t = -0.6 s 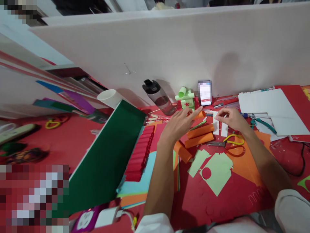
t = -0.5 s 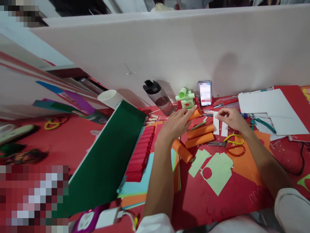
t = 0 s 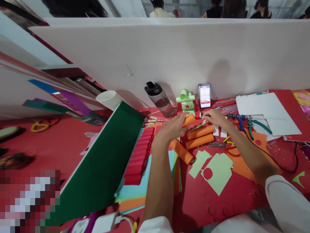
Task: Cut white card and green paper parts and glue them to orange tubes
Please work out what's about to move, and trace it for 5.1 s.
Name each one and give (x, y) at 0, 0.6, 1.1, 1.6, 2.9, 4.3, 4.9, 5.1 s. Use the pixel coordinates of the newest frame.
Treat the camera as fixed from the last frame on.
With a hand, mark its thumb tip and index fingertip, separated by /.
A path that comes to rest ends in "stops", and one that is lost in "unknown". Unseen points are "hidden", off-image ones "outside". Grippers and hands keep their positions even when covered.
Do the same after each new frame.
orange paper tube: (187, 120) (184, 122) (181, 125) (181, 126) (173, 128) stops
long white card strip: (216, 130) (216, 130) (216, 130) (216, 130) (216, 130) (219, 113) (217, 111) (215, 113)
left hand: (188, 126)/(189, 114) (189, 122)/(185, 125) (179, 129)/(182, 124) (180, 130)/(182, 124) (196, 116)/(198, 117) (198, 122)/(198, 123) (208, 117)/(204, 119) (204, 117)/(200, 120)
right hand: (202, 117)/(205, 121) (203, 115)/(209, 119) (203, 119)/(206, 120) (206, 118)/(206, 118) (209, 118)/(208, 115) (217, 116)/(222, 113) (215, 114)/(216, 108) (214, 116)/(212, 116)

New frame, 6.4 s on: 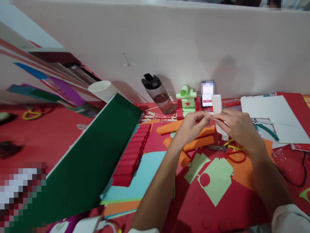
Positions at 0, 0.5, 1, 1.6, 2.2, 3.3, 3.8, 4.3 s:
left hand: (211, 116)/(211, 125) (211, 117)/(212, 124) (213, 117)/(212, 125) (212, 121)/(211, 127) (210, 120)/(210, 126) (210, 123)/(210, 128) (213, 126)/(213, 132) (210, 119)/(207, 125)
right hand: (215, 119)/(212, 120) (215, 120)/(214, 122) (215, 120)/(217, 123) (216, 122)/(218, 125) (216, 121)/(213, 123) (215, 123)/(216, 126) (223, 118)/(221, 120) (222, 118)/(221, 120)

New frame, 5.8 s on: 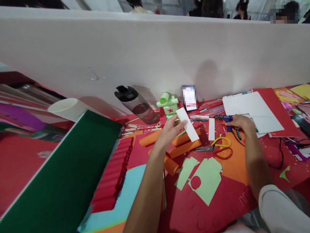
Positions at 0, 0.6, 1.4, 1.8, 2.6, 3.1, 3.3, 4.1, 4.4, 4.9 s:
blue hot glue gun: (226, 118) (228, 113) (217, 91) (212, 97) (207, 103) stops
right hand: (226, 125)/(233, 127) (228, 122)/(233, 124) (221, 105)/(218, 100) (212, 109)/(212, 106) (202, 107)/(203, 111) (208, 103)/(207, 114) (208, 104)/(209, 115) (207, 105)/(212, 119) (209, 103)/(211, 117) (209, 103)/(210, 116)

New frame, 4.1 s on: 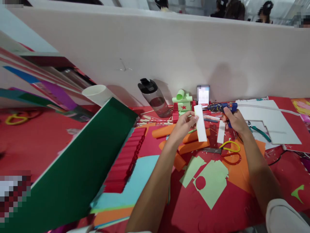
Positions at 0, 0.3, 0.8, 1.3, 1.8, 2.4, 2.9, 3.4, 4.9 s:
blue hot glue gun: (224, 107) (225, 106) (225, 106) (226, 106) (226, 107) (226, 109) (225, 109) (225, 110) (225, 117)
right hand: (223, 107)/(224, 122) (225, 105)/(224, 119) (225, 105)/(223, 118) (226, 104)/(224, 119) (224, 106)/(227, 121) (224, 110)/(226, 121) (224, 109)/(228, 122) (223, 110)/(228, 123) (222, 119)/(230, 126)

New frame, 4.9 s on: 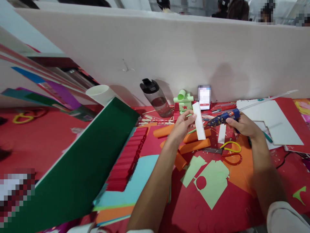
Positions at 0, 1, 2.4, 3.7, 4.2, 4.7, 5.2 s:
long white card strip: (199, 121) (196, 119) (200, 122) (205, 128) (203, 125) (199, 118) (198, 108)
blue hot glue gun: (226, 117) (224, 121) (228, 117) (233, 108) (233, 110) (233, 117) (236, 103)
left hand: (200, 116)/(195, 116) (197, 114)/(193, 114) (202, 117)/(196, 117) (207, 122)/(202, 123) (204, 118)/(199, 119) (198, 113)/(193, 114) (195, 108)/(189, 110)
right hand: (223, 119)/(231, 127) (222, 122)/(234, 130) (226, 119)/(230, 127) (230, 108)/(231, 117) (231, 112)/(234, 122) (234, 119)/(234, 123) (223, 112)/(228, 112)

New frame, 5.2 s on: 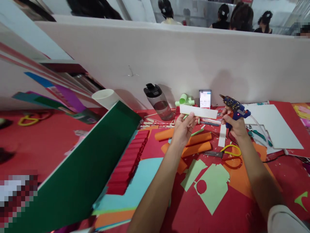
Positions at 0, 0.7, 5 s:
long white card strip: (199, 112) (211, 132) (214, 134)
blue hot glue gun: (236, 107) (232, 110) (230, 110)
left hand: (196, 112)/(190, 113) (209, 131)/(207, 120) (210, 124)/(206, 116)
right hand: (223, 115)/(227, 115) (218, 118)/(221, 116) (220, 118)/(221, 116)

